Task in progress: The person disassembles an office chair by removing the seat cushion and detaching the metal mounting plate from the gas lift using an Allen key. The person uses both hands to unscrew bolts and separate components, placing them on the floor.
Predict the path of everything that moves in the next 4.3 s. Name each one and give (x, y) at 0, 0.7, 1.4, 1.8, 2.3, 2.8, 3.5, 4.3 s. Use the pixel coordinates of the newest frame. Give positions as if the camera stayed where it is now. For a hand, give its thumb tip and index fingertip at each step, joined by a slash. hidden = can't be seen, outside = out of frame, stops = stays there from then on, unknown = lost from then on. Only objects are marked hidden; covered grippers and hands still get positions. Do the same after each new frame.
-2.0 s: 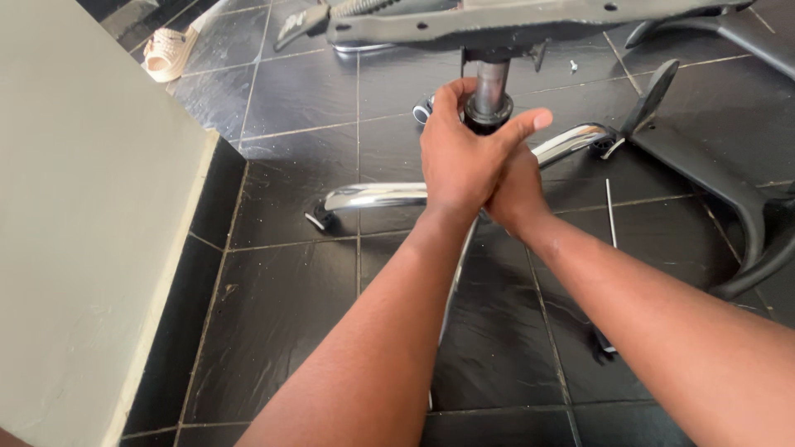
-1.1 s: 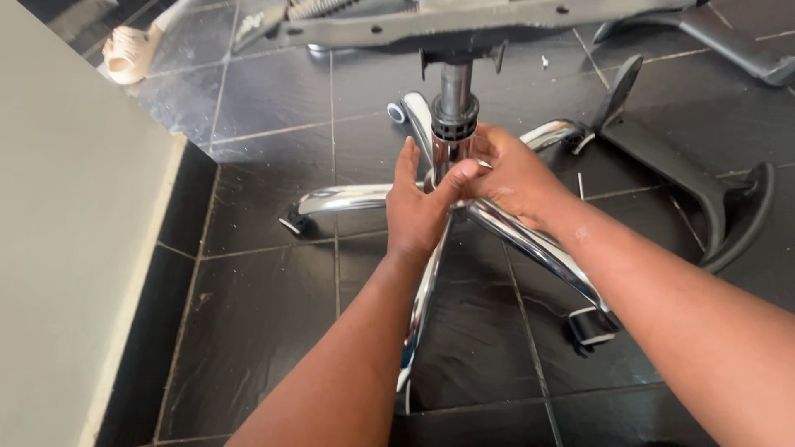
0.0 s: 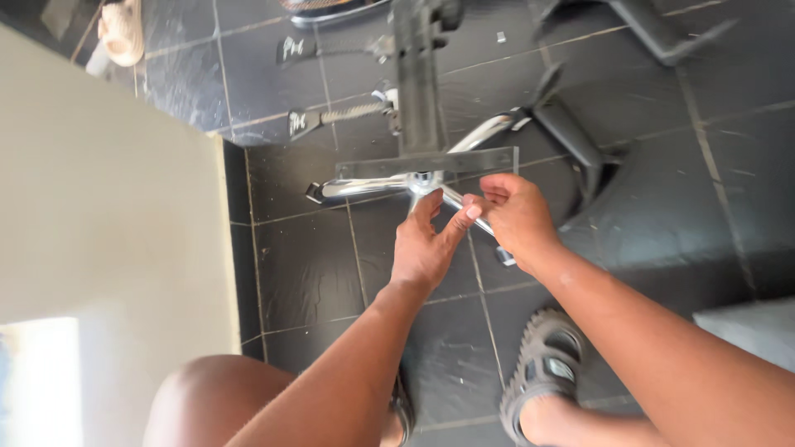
left hand: (477, 211)/(436, 193) outside outside outside outside outside outside outside
right hand: (465, 197)/(482, 181) outside outside outside outside unknown

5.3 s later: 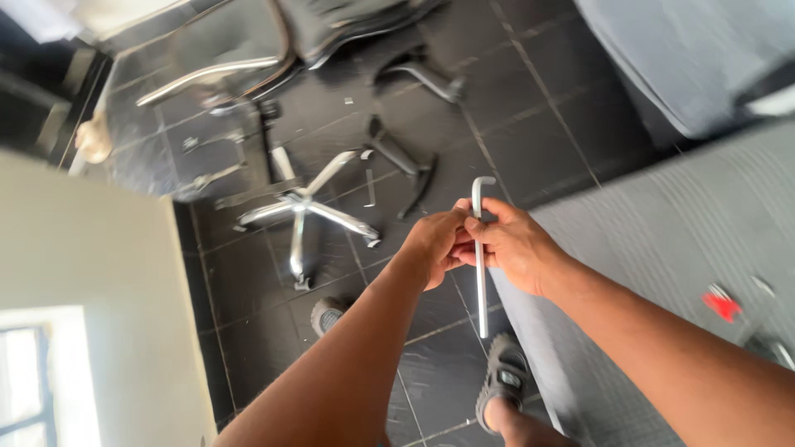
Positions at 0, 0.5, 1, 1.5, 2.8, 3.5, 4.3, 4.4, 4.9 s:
office chair base with gas lift and mounting plate: (280, 192) (280, 192) (280, 192) (300, 274) (362, 277) (363, 267) (358, 273) (355, 279) (339, 286)
large silver Allen key: (479, 251) (316, 261) (310, 257) (328, 262) (402, 248) (409, 266) (401, 274) (397, 285) (382, 312)
left hand: (468, 211)/(479, 219) (259, 246)/(286, 263) (264, 275)/(258, 280) (294, 286)/(288, 280) (385, 296)/(365, 287) (389, 279)/(369, 280) (390, 284)/(376, 287) (389, 286)/(374, 291) (380, 293)/(365, 296)
right hand: (471, 221)/(459, 214) (277, 257)/(292, 249) (295, 261)/(283, 253) (314, 272)/(308, 270) (385, 257)/(385, 254) (395, 264)/(391, 262) (387, 276)/(383, 275) (387, 289)/(381, 288) (392, 318)/(373, 308)

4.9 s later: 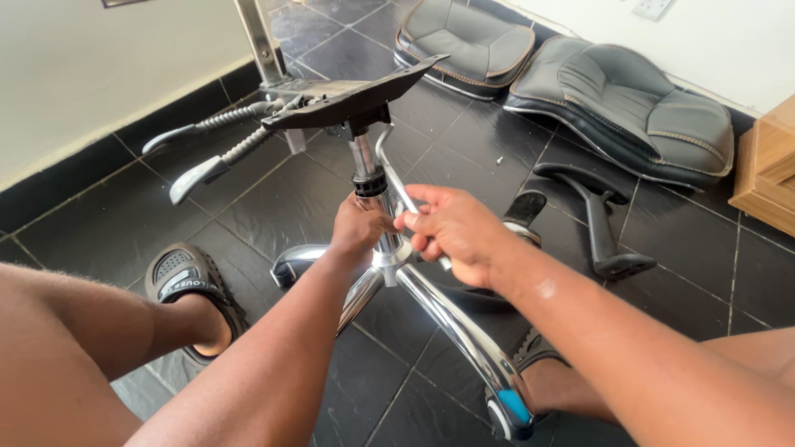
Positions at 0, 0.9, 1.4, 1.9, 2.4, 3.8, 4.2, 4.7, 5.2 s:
office chair base with gas lift and mounting plate: (369, 184) (362, 199) (361, 197) (360, 195) (363, 199) (367, 205) stops
large silver Allen key: (406, 199) (385, 205) (382, 205) (380, 200) (384, 209) (384, 217) (398, 221) (438, 151) (407, 205)
left hand: (401, 225)/(386, 205) (387, 240)/(375, 209) (381, 229)/(372, 206) (381, 229)/(371, 209) (383, 236)/(373, 214) (389, 233)/(372, 208) stops
right hand: (410, 215)/(401, 190) (400, 222)/(389, 214) (392, 231)/(379, 213) (394, 224)/(382, 221) (397, 235)/(394, 234) (396, 214)/(397, 225) (401, 232)/(398, 241) (414, 200)/(409, 207) (398, 218)/(397, 225)

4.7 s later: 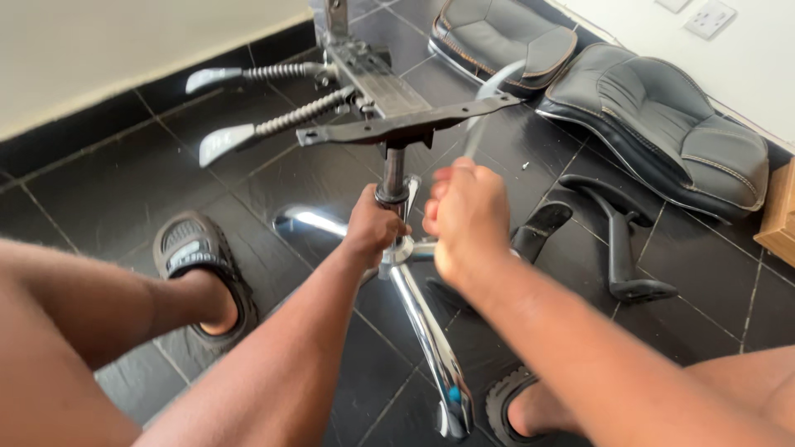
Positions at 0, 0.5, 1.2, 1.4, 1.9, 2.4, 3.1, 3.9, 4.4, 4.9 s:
office chair base with gas lift and mounting plate: (391, 192) (389, 196) (391, 178) (392, 176) (380, 162) (379, 160) (379, 192) (378, 173) (378, 183) (381, 180)
large silver Allen key: (471, 149) (435, 201) (471, 198) (488, 206) (457, 216) (454, 167) (435, 196) (435, 167) (446, 194) (426, 221)
left hand: (406, 230)/(392, 201) (407, 226)/(392, 198) (413, 208)/(395, 188) (416, 200)/(398, 184) (407, 192)/(387, 169) (405, 189)/(383, 170) (401, 225)/(385, 195) (399, 209)/(382, 181) (401, 209)/(382, 180) (410, 202)/(386, 170)
right hand: (439, 197)/(434, 204) (423, 214)/(422, 221) (468, 210)/(452, 219) (470, 214)/(461, 217) (449, 213)/(448, 224) (463, 186)/(446, 203) (451, 223)/(444, 236) (449, 230)/(442, 236) (456, 224)/(454, 231) (432, 209)/(421, 217)

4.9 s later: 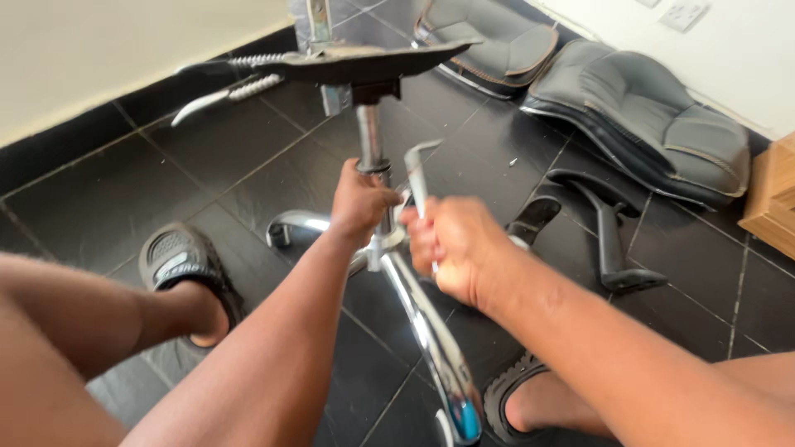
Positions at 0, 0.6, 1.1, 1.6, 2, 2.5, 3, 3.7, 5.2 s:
office chair base with gas lift and mounting plate: (373, 165) (376, 161) (383, 180) (399, 183) (399, 206) (396, 210) (399, 205) (399, 210) (428, 185)
large silver Allen key: (420, 201) (465, 119) (418, 182) (441, 197) (442, 191) (443, 190) (422, 222) (446, 196) (513, 164)
left hand: (402, 187)/(377, 155) (404, 192)/(362, 148) (408, 204)/(357, 151) (415, 215)/(369, 163) (419, 234)/(382, 174) (402, 234)/(395, 211) (397, 226)/(393, 214) (400, 228)/(394, 212) (343, 197)/(353, 177)
right hand: (425, 190)/(414, 198) (450, 137)/(433, 149) (419, 194)/(414, 201) (435, 225)/(420, 236) (439, 216)/(426, 224) (440, 234)/(429, 235) (431, 224)/(421, 238) (441, 230)/(428, 238) (507, 149)/(498, 166)

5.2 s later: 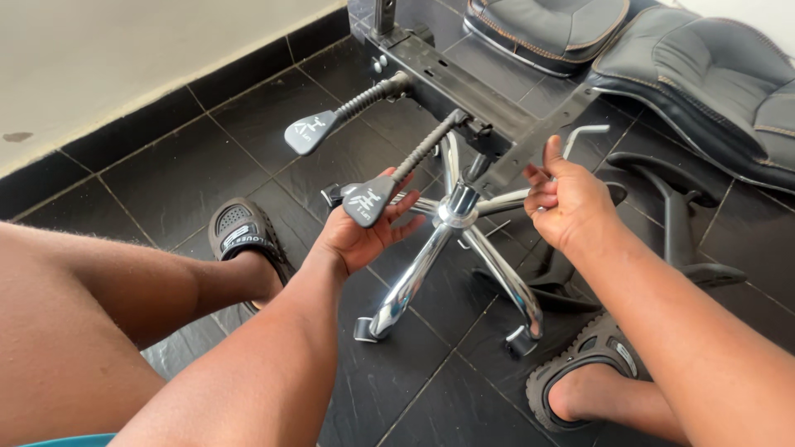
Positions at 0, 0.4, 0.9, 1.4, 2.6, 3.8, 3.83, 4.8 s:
office chair base with gas lift and mounting plate: (470, 178) (461, 179) (441, 182) (442, 184) (439, 174) (433, 182) stops
large silver Allen key: (563, 155) (557, 146) (482, 206) (526, 163) (455, 198) (540, 145) (546, 139) (548, 116)
left hand: (383, 189)/(394, 169) (365, 186)/(387, 179) (376, 191)/(386, 181) (399, 189)/(425, 185) (402, 181)/(428, 177) (444, 196)/(415, 166) (445, 194)/(415, 165) (442, 169)/(422, 159)
right hand: (557, 140)/(545, 157) (539, 141)/(539, 153) (483, 213)/(467, 225) (505, 209)/(491, 218) (472, 201)/(461, 220) (528, 149)/(512, 162) (533, 142)/(516, 154) (508, 100)/(518, 117)

